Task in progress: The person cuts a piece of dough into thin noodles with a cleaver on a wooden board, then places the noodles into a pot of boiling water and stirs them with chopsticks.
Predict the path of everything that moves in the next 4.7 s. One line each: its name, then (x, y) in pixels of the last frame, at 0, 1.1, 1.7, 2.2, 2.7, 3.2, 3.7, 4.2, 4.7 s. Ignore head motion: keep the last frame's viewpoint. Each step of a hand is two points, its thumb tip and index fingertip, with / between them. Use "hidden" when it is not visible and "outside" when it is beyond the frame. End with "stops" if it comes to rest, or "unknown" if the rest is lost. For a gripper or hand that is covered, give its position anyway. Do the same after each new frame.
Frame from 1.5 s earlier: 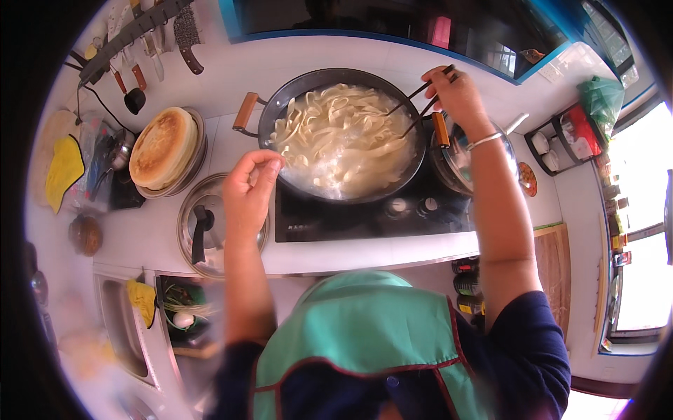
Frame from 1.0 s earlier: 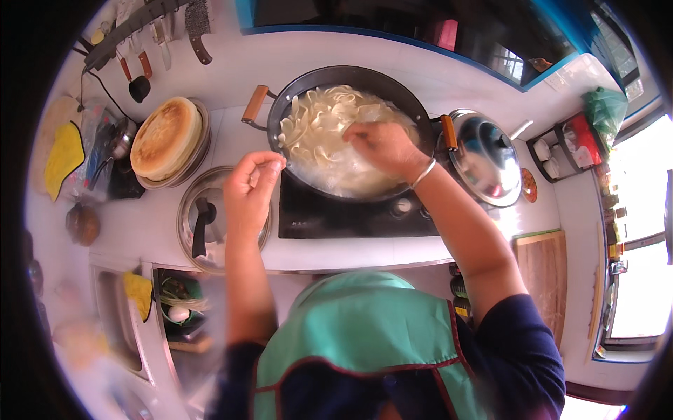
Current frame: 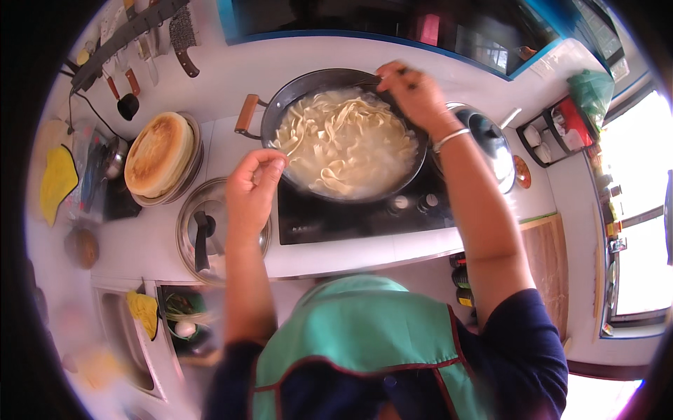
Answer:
pair of dark chopsticks: (381, 80) (271, 258) (263, 242) hidden hidden hidden hidden hidden hidden
crumpled yellow cloth: (143, 312) (143, 312) (143, 312) (184, 298) (437, 404) (521, 386) (552, 377) (542, 360) (584, 347)
white bowl of flour: hidden hidden hidden hidden (565, 351) (565, 351) (565, 351) (565, 350) (602, 335)
left hand: (281, 161)/(284, 160) (292, 278)/(293, 272) (163, 297)/(161, 295) (191, 314)/(191, 307) (419, 398)/(424, 396) (508, 373)/(508, 373) (559, 348)/(558, 348) (558, 346)/(557, 341) (596, 329)/(595, 327)
right hand: (387, 79)/(384, 80) (300, 310)/(290, 306) (268, 280)/(257, 271) (221, 312)/(223, 298) (434, 397)/(440, 384) (517, 389)/(522, 381) (555, 381)/(555, 377) (548, 357)/(549, 355) (587, 348)/(585, 347)

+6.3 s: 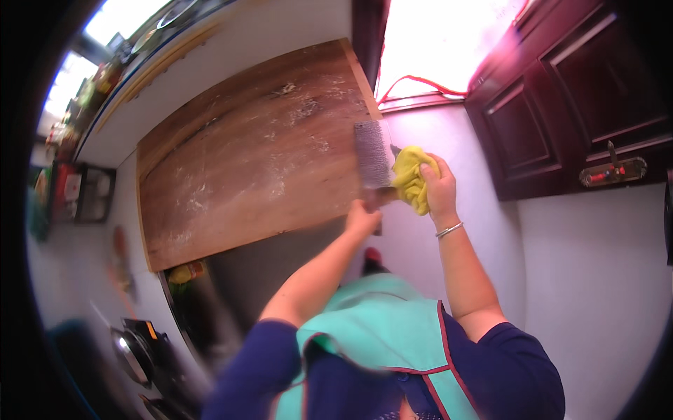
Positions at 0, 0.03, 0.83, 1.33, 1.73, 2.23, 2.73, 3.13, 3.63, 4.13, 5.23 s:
crumpled yellow cloth: (413, 177) (407, 176) (226, 418) outside hidden outside hidden outside outside outside (341, 248)
cleaver with textured blade: (372, 157) (370, 155) outside hidden hidden hidden hidden hidden hidden hidden hidden
left hand: (374, 210)/(365, 205) (375, 210)/(366, 205) outside unknown
right hand: (425, 164)/(423, 155) (420, 168)/(419, 157) (208, 415)/outside outside unknown

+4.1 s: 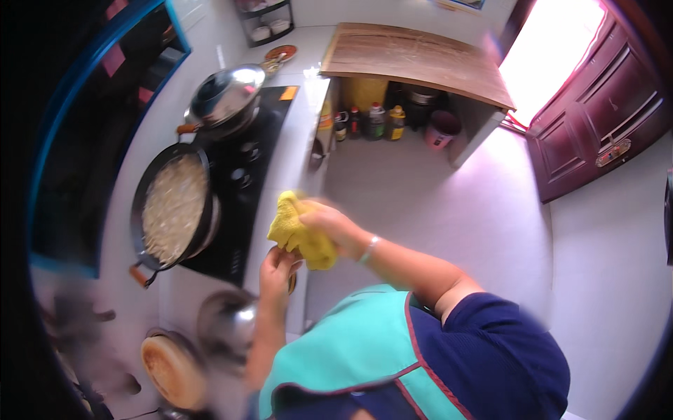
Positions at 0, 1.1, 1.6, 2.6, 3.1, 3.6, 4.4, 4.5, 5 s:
crumpled yellow cloth: (301, 232) (455, 153) (457, 157) (503, 99) (473, 84) (426, 80) (461, 59) (433, 58) (408, 78)
purple waste bucket: (442, 129) (442, 129) (440, 137) (468, 111) (446, 98) (438, 95) (428, 97) (425, 98) (407, 92)
left hand: (291, 251)/(293, 243) (437, 139)/(437, 141) (431, 139)/(430, 143) (457, 122)/(457, 128) (436, 110)/(437, 117) (428, 110)/(430, 115) (420, 109)/(420, 115) (418, 110)/(418, 116) (399, 111)/(401, 116)
right hand: (304, 216)/(291, 206) (462, 152)/(457, 151) (463, 155)/(458, 154) (501, 98)/(508, 96) (481, 85)/(479, 77) (433, 83)/(428, 76) (462, 57)/(463, 54) (436, 57)/(433, 53) (417, 79)/(410, 72)

